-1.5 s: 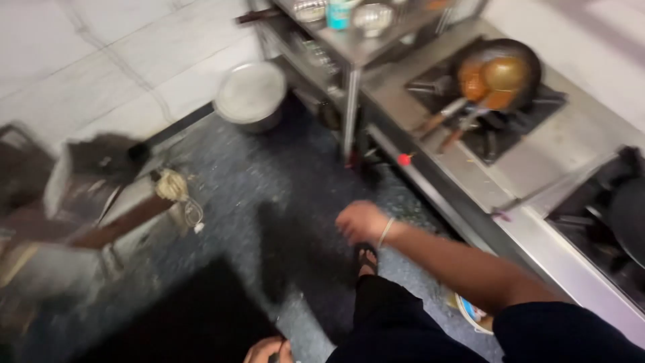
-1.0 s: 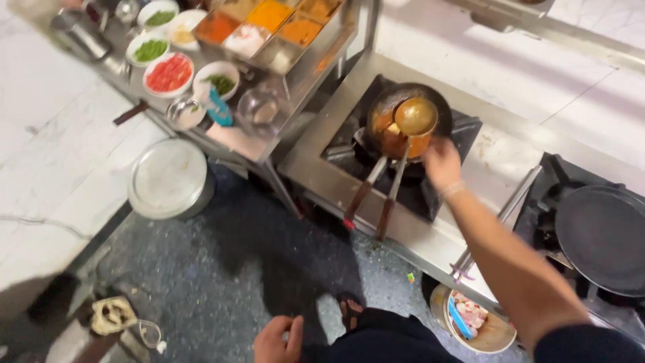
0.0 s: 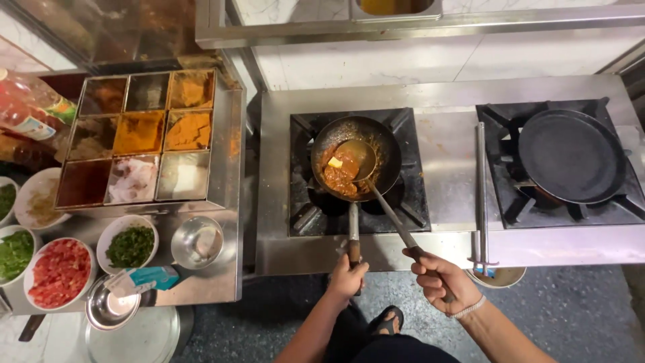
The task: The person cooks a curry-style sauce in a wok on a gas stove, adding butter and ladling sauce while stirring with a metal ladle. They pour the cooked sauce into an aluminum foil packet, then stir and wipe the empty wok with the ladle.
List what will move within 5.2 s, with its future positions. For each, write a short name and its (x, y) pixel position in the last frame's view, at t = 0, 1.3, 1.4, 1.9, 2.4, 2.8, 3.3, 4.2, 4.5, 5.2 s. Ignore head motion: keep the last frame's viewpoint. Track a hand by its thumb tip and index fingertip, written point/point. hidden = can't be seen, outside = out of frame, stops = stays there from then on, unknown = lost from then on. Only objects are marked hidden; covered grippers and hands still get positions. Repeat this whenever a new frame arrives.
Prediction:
black wok with wooden handle: (356, 159) (363, 158) (364, 159) (368, 160) (368, 164) (367, 166) (366, 165) (364, 158) (362, 159) (360, 153)
long metal ladle: (388, 210) (409, 205) (409, 201) (398, 204) (408, 201) (399, 210) (399, 221) (406, 200) (404, 199) (395, 198)
right hand: (424, 259)/(406, 252) (431, 272)/(423, 264) (433, 274)/(426, 265) (430, 274)/(433, 245) (437, 274)/(441, 246) (425, 275)/(426, 245) (443, 275)/(439, 244) (427, 277)/(428, 267) (416, 271)/(426, 267) (414, 266)/(422, 260)

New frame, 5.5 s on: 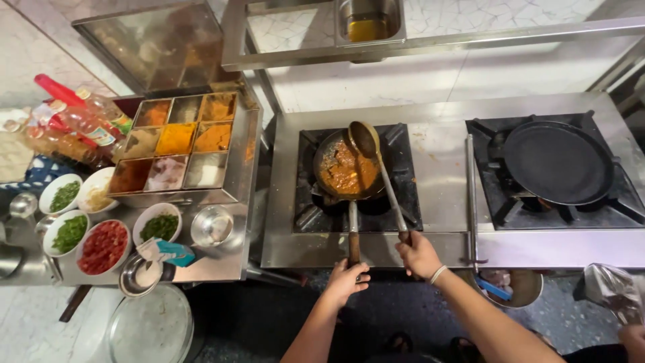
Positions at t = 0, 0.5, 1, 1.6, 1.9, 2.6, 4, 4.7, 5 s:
long metal ladle: (387, 187) (381, 199) (358, 194) stops
teal and white cream carton: (167, 252) (167, 252) (177, 270) (336, 242) (353, 223) (362, 179) (362, 162) (366, 166) (370, 167)
left hand: (363, 263)/(362, 263) (197, 291)/(173, 295) (187, 275)/(172, 255) (326, 233)/(304, 227) (332, 224)/(325, 223) (299, 259)/(299, 260) outside (297, 298)/(299, 302) (296, 316)/(297, 322)
right hand: (398, 244)/(402, 242) (402, 235)/(397, 237) (344, 243)/(356, 208) (333, 288)/(322, 256) (347, 249)/(358, 218) (354, 191)/(368, 177) (352, 170)/(362, 164) (357, 172)/(361, 168) (359, 173)/(363, 166)

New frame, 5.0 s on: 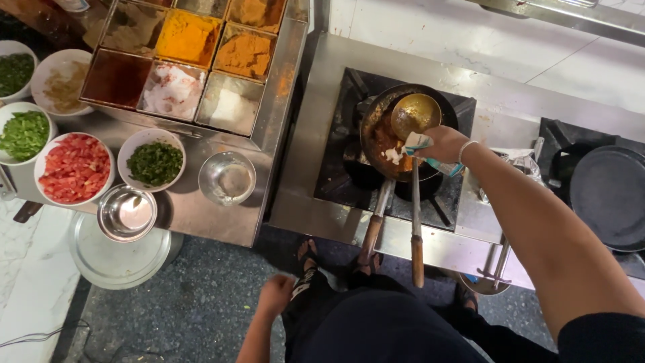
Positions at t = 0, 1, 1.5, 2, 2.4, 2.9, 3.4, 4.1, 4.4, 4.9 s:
long metal ladle: (415, 190) (415, 190) (415, 190) (415, 190) (415, 190) (415, 190) (418, 189) (437, 209) (434, 210) (449, 209)
teal and white cream carton: (431, 153) (432, 162) (424, 165) (392, 201) (314, 220) (213, 206) (179, 198) (166, 178) (179, 157) (188, 150)
left hand: (292, 278)/(289, 282) (321, 232)/(321, 230) (386, 158)/(382, 148) (377, 199)/(378, 183) (283, 245)/(281, 223) (203, 226)/(190, 210) (180, 203)/(150, 193) (173, 188)/(153, 178) (185, 164)/(169, 157) (193, 167)/(175, 160)
right hand: (416, 156)/(421, 147) (424, 169)/(428, 153) (420, 168)/(417, 157) (385, 205)/(379, 191) (316, 229)/(302, 218) (234, 227)/(222, 197) (407, 241)/(428, 217) (446, 294)/(453, 282) (449, 295)/(456, 278) (453, 277)/(463, 265)

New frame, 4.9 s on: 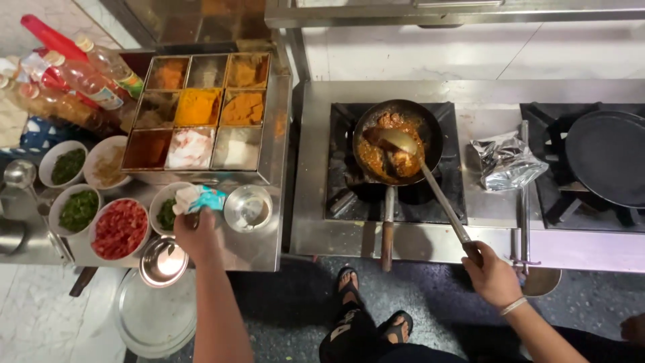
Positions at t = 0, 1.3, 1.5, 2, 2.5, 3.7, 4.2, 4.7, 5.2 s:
long metal ladle: (440, 197) (416, 176) (418, 188) (449, 172) (425, 179) (436, 214) (453, 197) (453, 188) (439, 202)
teal and white cream carton: (200, 199) (209, 185) stops
left hand: (204, 211)/(189, 208) (267, 236)/(254, 233) (362, 291)/(355, 289) unknown
right hand: (463, 260)/(471, 248) (433, 261)/(430, 250) (446, 275)/(447, 258) (457, 265)/(469, 246) (449, 256)/(459, 227) (442, 270)/(449, 239) (471, 261)/(472, 232) (497, 245)/(484, 212) (452, 263)/(456, 234)

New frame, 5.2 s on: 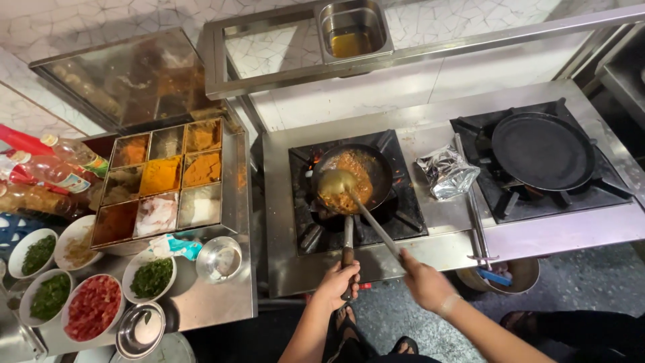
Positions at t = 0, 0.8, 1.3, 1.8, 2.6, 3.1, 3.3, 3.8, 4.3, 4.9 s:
long metal ladle: (373, 222) (389, 206) (378, 210) (387, 222) (379, 211) (381, 217) (411, 221) (391, 221) (402, 213) (397, 201)
left hand: (358, 265)/(356, 264) (357, 267)/(356, 266) (357, 265)/(356, 264) (356, 265)/(355, 264) (359, 265)/(357, 264) (354, 265)/(352, 264) (343, 263)/(343, 262) (357, 269)/(356, 264) stops
right hand: (410, 276)/(408, 249) (449, 247)/(431, 217) (396, 265)/(398, 257) (433, 272)/(435, 250) (388, 269)/(393, 268) (424, 268)/(428, 258) (460, 268)/(459, 251) (407, 280)/(409, 279) (441, 258)/(446, 252) (451, 235)/(451, 232)

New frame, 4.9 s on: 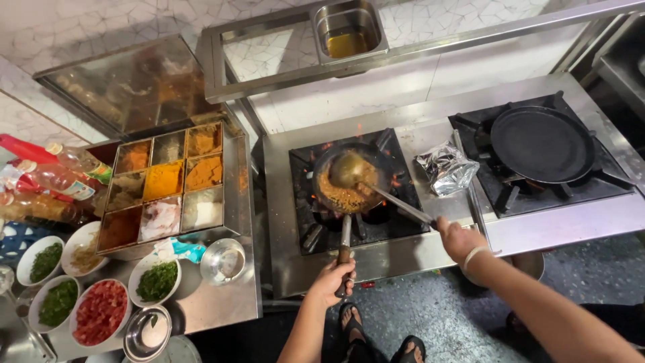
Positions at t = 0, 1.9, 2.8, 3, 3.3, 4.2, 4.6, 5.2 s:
black wok with wooden handle: (352, 178) (344, 180) (344, 183) (343, 179) (345, 178) (339, 186) (343, 180) (344, 180)
long metal ladle: (393, 200) (394, 213) (363, 235) (362, 229) (372, 223) (358, 230) (363, 227) (363, 228)
right hand: (447, 233)/(447, 230) (414, 281)/(421, 271) (384, 265)/(384, 275) (392, 259)/(388, 267) (394, 270)/(389, 268) (380, 278)/(380, 280) (393, 275)/(387, 273) (377, 269)/(369, 274)

